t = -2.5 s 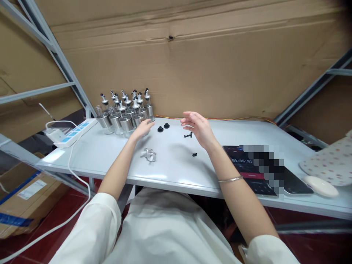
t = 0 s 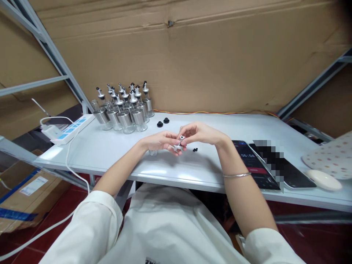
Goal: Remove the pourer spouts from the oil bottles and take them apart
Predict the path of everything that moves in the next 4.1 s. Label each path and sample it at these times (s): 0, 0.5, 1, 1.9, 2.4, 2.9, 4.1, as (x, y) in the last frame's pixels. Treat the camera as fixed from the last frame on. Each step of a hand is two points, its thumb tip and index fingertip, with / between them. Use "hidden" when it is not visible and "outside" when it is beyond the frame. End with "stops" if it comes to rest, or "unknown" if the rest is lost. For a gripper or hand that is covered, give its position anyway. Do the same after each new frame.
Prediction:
silver pourer spout body: (179, 144) (177, 142) (180, 141) (181, 140) (181, 138) stops
tiny black spout cap: (194, 150) (194, 150) (194, 150) (194, 150) (194, 148) (188, 126) (184, 132)
left hand: (181, 144)/(185, 146) (183, 141)/(174, 140) (185, 139)/(182, 142) (183, 137)/(182, 135) stops
right hand: (182, 145)/(180, 142) (181, 136)/(184, 139) (183, 136)/(186, 139) (196, 151)/(193, 147) (193, 148)/(193, 147) (187, 128)/(185, 127) (183, 134)/(187, 131)

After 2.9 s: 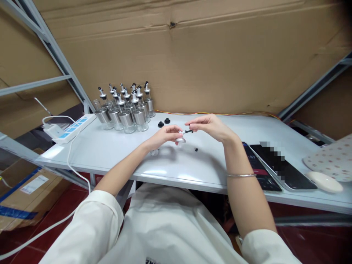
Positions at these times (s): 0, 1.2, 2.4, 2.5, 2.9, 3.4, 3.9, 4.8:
silver pourer spout body: (181, 138) (182, 137) (181, 138) (180, 138) (180, 140) (181, 139) (186, 134) (186, 130)
tiny black spout cap: (189, 126) (185, 133) (186, 131) (185, 133) (185, 135) (184, 133) hidden hidden
right hand: (189, 128)/(186, 127) (184, 135)/(188, 132) (186, 133)/(187, 133) (185, 135)/(187, 134) (185, 137)/(187, 136) (185, 136)/(187, 135) (185, 131)/(187, 129) (187, 123)/(193, 126)

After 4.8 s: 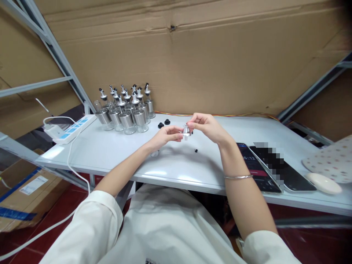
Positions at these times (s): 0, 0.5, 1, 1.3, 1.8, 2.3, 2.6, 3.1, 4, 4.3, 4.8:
silver pourer spout body: (186, 131) (184, 130) (185, 131) (183, 128) (184, 130) (184, 128) (184, 126) (185, 128) (186, 127) (184, 127) (183, 125)
black rubber stopper: (161, 125) (161, 125) (161, 125) (161, 125) (161, 125) (161, 125) (161, 125) (161, 125) (161, 125) (167, 121) (177, 123)
left hand: (184, 136)/(184, 132) (184, 134)/(188, 132) (185, 135)/(188, 133) (182, 131)/(186, 130) (183, 135)/(186, 134) (183, 132)/(186, 130) (183, 133)/(184, 125) (169, 124)/(168, 120) (159, 123)/(160, 124) (164, 121)/(164, 122) (175, 122)/(172, 125)
right hand: (186, 124)/(192, 127) (187, 123)/(191, 126) (184, 121)/(191, 126) (186, 119)/(187, 123) (184, 121)/(191, 127) (192, 110)/(187, 119) (180, 125)/(183, 130) (182, 126)/(186, 129) (183, 124)/(188, 127) (182, 127)/(190, 128) (182, 127)/(190, 126)

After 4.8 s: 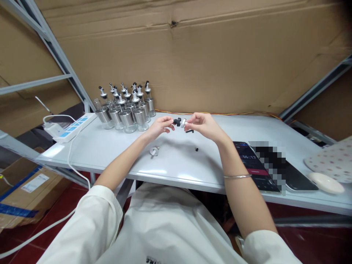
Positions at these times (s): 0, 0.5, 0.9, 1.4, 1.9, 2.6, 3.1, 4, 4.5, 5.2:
silver pourer spout body: (184, 123) (182, 128) (184, 126) (182, 127) (182, 126) (183, 128) (180, 128) (178, 130) (178, 123) (180, 124)
black rubber stopper: (177, 122) (177, 128) (178, 124) (178, 126) (181, 126) (182, 128) (180, 129) (177, 132) (178, 128) (181, 129)
left hand: (175, 121)/(172, 123) (176, 125)/(173, 126) (176, 122)/(173, 124) (177, 124)/(174, 126) (175, 125)/(175, 126) (180, 131)/(178, 127) (180, 131)/(177, 125) (179, 135)/(173, 128) (177, 134)/(175, 125) (175, 128)/(172, 123)
right hand: (183, 125)/(190, 125) (182, 129)/(188, 129) (183, 127)/(189, 127) (181, 129)/(188, 128) (184, 124)/(183, 127) (184, 125)/(183, 125) (180, 131)/(180, 128) (179, 136)/(181, 131) (179, 133)/(185, 125) (180, 134)/(185, 125)

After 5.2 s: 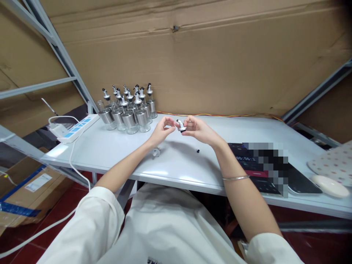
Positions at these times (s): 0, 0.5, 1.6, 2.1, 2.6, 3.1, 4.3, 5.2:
silver pourer spout body: (181, 125) (179, 129) (181, 135) (180, 134) (181, 135) (179, 134) stops
black rubber stopper: (183, 131) (180, 134) (182, 140) (180, 139) (181, 141) (179, 139) (178, 136) (177, 138)
black plastic spout lever: hidden hidden hidden (190, 133) (190, 134) (185, 131) (179, 125) (181, 129)
left hand: (176, 129)/(174, 124) (177, 126)/(175, 125) (182, 131)/(179, 130) (181, 129)/(178, 130) (182, 131)/(178, 132) (180, 129)/(178, 129) (180, 129)/(178, 128) (180, 130)/(178, 126)
right hand: (181, 135)/(186, 126) (180, 138)/(186, 128) (178, 132)/(182, 135) (187, 126)/(186, 130) (191, 138)/(185, 137) (188, 133)/(182, 132) (179, 125)/(178, 125) (178, 125)/(180, 128)

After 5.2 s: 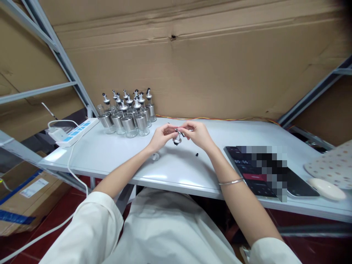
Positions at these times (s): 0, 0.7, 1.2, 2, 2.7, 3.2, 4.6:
silver pourer spout body: (178, 137) (175, 135) (173, 133) (175, 133) (177, 134) (182, 128) (194, 116)
black rubber stopper: (176, 142) (174, 140) (173, 139) (177, 139) (178, 140) (182, 133) (194, 123)
black plastic spout lever: (180, 133) (177, 129) (175, 128) (175, 128) (176, 128) (181, 121) (196, 110)
steel-sleeved glass oil bottle without spout: (106, 121) (106, 121) (106, 121) (106, 121) (106, 121) (106, 121) (114, 108)
left hand: (179, 134)/(177, 129) (177, 131)/(173, 129) (175, 129)/(170, 128) (174, 128)/(169, 130) (176, 129)/(170, 130) (150, 114)/(148, 106) (121, 106)/(110, 102)
right hand: (178, 129)/(179, 132) (175, 134)/(175, 128) (173, 137)/(179, 132) (174, 139)/(179, 133) (174, 133)/(174, 135) (178, 125)/(180, 128) (194, 112)/(190, 116)

